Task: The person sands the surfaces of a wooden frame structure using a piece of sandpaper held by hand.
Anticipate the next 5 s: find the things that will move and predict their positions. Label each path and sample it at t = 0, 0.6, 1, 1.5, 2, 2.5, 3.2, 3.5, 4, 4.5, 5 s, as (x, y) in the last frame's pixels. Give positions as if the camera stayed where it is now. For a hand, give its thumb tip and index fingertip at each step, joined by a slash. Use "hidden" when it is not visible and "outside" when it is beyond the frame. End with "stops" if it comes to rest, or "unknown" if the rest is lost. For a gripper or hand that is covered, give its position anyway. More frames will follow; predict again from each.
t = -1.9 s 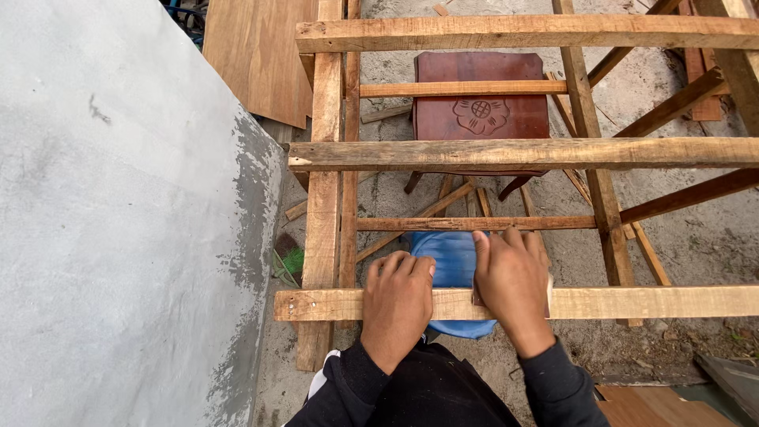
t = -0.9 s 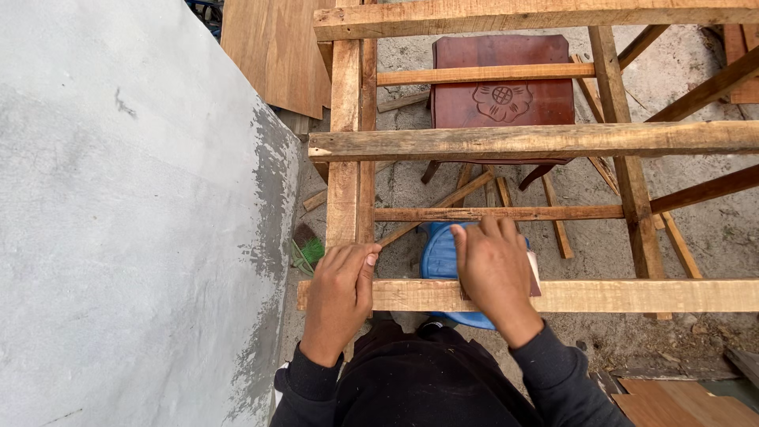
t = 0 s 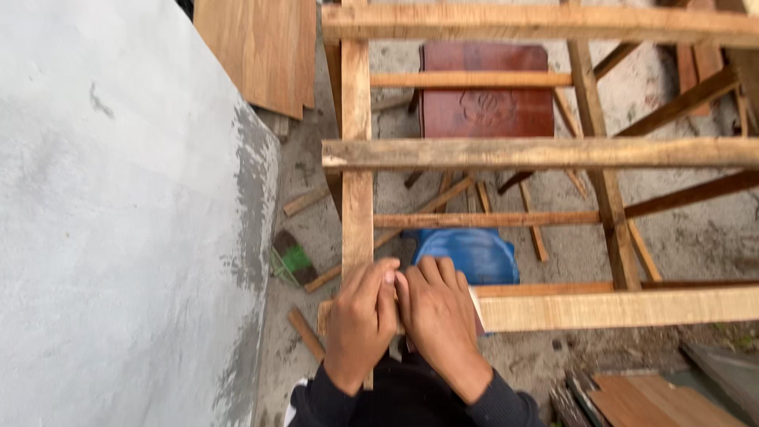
piece of reddish-brown sandpaper: (474, 311) (548, 311) (552, 299) (519, 300) (473, 296) (501, 296) (543, 295) (537, 290) (484, 293) (460, 296) (516, 292)
left hand: (385, 277)/(392, 265) (419, 286)/(420, 277) (426, 277)/(425, 275) (400, 272)/(404, 268) (365, 282)/(397, 262) (391, 275)/(406, 268) (423, 281)/(415, 287) (361, 286)/(373, 285) (340, 300)/(366, 269) (380, 278)/(394, 255) (431, 269)/(426, 267)
right hand: (404, 274)/(417, 284) (479, 255)/(486, 272) (480, 248)/(488, 265) (442, 260)/(454, 273) (400, 271)/(415, 279) (426, 263)/(439, 277) (469, 248)/(479, 266) (458, 249)/(467, 262) (402, 260)/(418, 269) (379, 277)/(389, 272) (440, 259)/(452, 268)

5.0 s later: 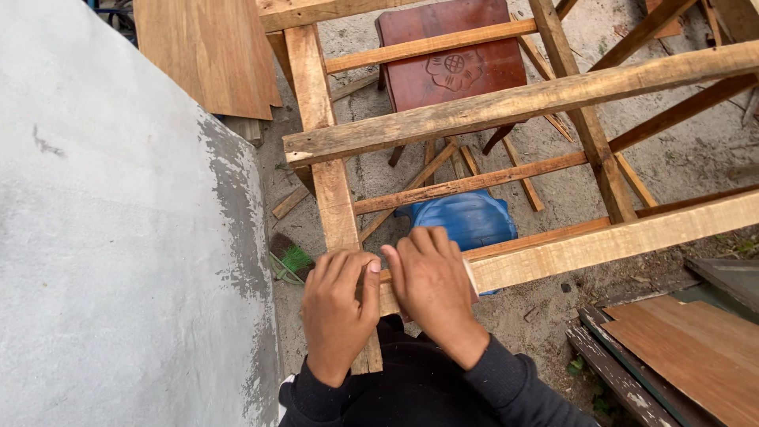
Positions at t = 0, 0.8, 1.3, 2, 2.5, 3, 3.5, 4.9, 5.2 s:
piece of reddish-brown sandpaper: (467, 280) (516, 260) (557, 261) (625, 247) (635, 253) (626, 263) (649, 247) (732, 240) (731, 237)
left hand: (374, 265)/(372, 263) (402, 274)/(388, 251) (449, 269)/(441, 249) (536, 248)/(521, 268) (529, 253)/(512, 257) (515, 265)/(500, 253) (540, 261)/(526, 238) (615, 237)/(588, 231) (637, 232)/(611, 224)
right hand: (387, 253)/(404, 262) (438, 228)/(452, 245) (479, 231)/(489, 240) (542, 232)/(555, 241) (548, 225)/(559, 238) (552, 212)/(561, 229) (576, 197)/(580, 213) (641, 209)/(645, 221) (646, 213)/(650, 228)

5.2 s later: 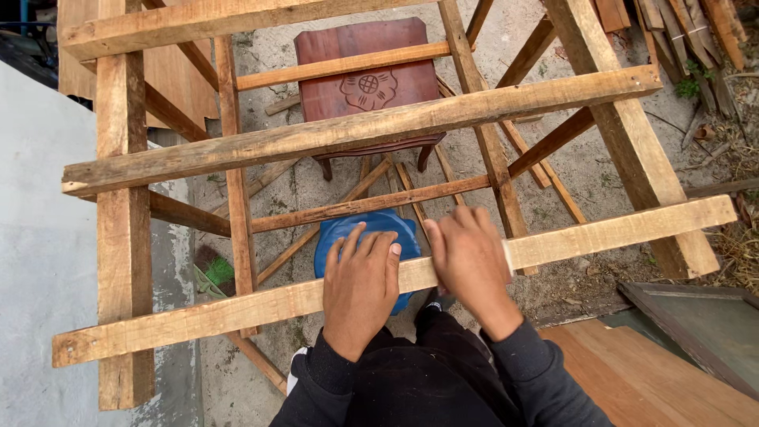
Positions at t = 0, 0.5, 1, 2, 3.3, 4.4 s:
piece of reddish-brown sandpaper: (502, 259) (582, 246) (599, 249) (664, 247) (716, 239) outside
left hand: (395, 245)/(392, 236) (445, 243)/(433, 225) (470, 246)/(453, 238) (540, 252)/(511, 246) (605, 243)/(583, 226) (621, 235)/(582, 226)
right hand: (426, 227)/(442, 244) (508, 205)/(519, 224) (523, 204)/(531, 226) (584, 202)/(591, 220) (631, 196)/(636, 212) (693, 214)/(691, 225)

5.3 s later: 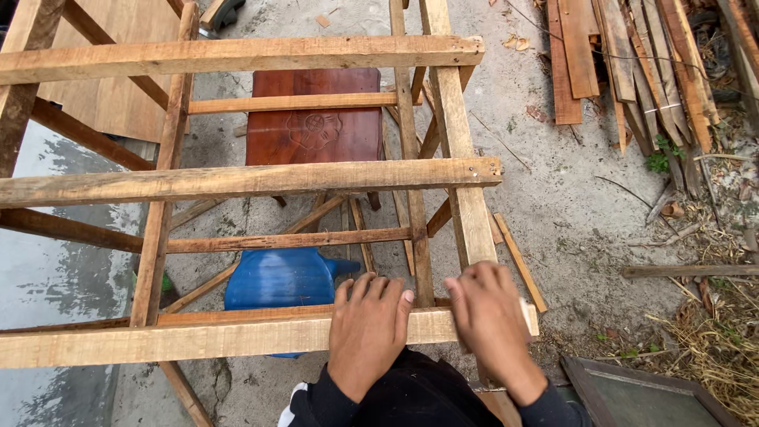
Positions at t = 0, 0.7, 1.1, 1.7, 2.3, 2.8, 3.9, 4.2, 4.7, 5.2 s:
piece of reddish-brown sandpaper: (522, 318) (536, 300) (521, 295) (534, 286) (498, 285) (476, 296) (437, 289) (427, 288) (420, 277) (396, 285)
left hand: (408, 291)/(398, 282) (416, 290)/(407, 295) (399, 286)/(399, 274) (389, 294)/(382, 282) (388, 290)/(385, 284) (380, 291)/(378, 278) (340, 274)/(340, 269) (331, 267)/(327, 258) (310, 263)/(304, 258) (304, 257)/(302, 251)
right hand: (447, 284)/(460, 292) (452, 266)/(464, 276) (438, 268)/(450, 277) (451, 252)/(466, 270) (419, 250)/(430, 259) (397, 279)/(412, 283) (361, 270)/(379, 274) (354, 263)/(372, 268) (348, 246)/(366, 260) (325, 267)/(346, 273)

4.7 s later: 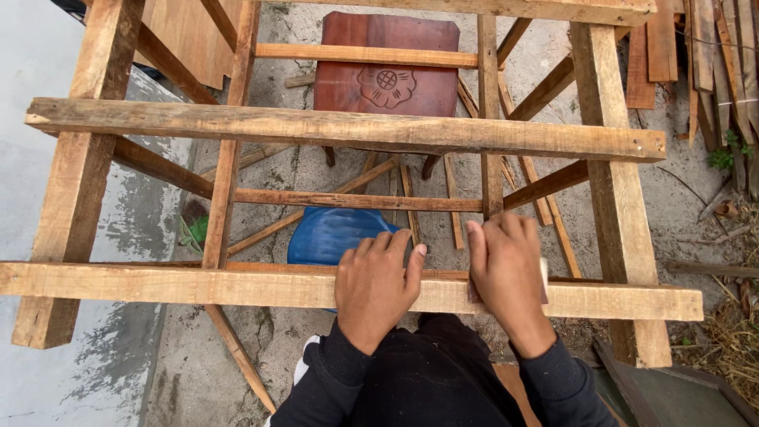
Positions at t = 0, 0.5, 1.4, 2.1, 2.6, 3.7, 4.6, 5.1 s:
piece of reddish-brown sandpaper: (537, 282) (510, 286) (441, 269) (423, 273) (391, 279) (385, 260) (392, 253) (335, 267)
left hand: (419, 249)/(403, 240) (415, 242)/(405, 233) (331, 238)/(326, 254) (322, 244)/(315, 262) (296, 237)/(299, 239) (276, 229)/(283, 228) (257, 222)/(259, 213) (250, 222)/(256, 224)
right hand: (457, 236)/(467, 252) (431, 254)/(446, 262) (361, 240)/(383, 249) (354, 224)/(371, 240) (314, 245)/(336, 257) (313, 217)/(330, 229) (324, 205)/(344, 223) (261, 230)/(290, 237)

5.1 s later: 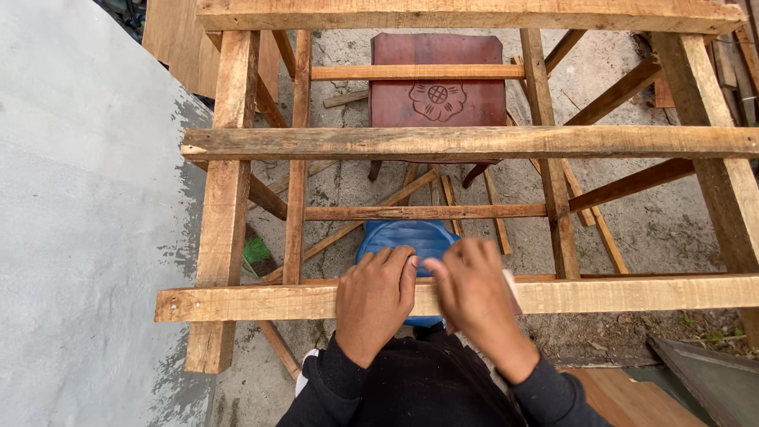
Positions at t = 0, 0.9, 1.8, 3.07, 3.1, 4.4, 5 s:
piece of reddish-brown sandpaper: (508, 294) (528, 286) (496, 304) (367, 301) (375, 296) (315, 296) (376, 300)
left hand: (411, 258)/(407, 259) (431, 259)/(428, 257) (392, 291)/(393, 289) (245, 271)/(253, 263) (245, 271)/(252, 263) (175, 297)/(244, 254) (274, 273)/(280, 263)
right hand: (426, 265)/(444, 269) (451, 250)/(464, 260) (418, 264)/(431, 270) (293, 267)/(318, 278) (297, 264)/(321, 277) (230, 285)/(250, 275) (297, 274)/(321, 283)

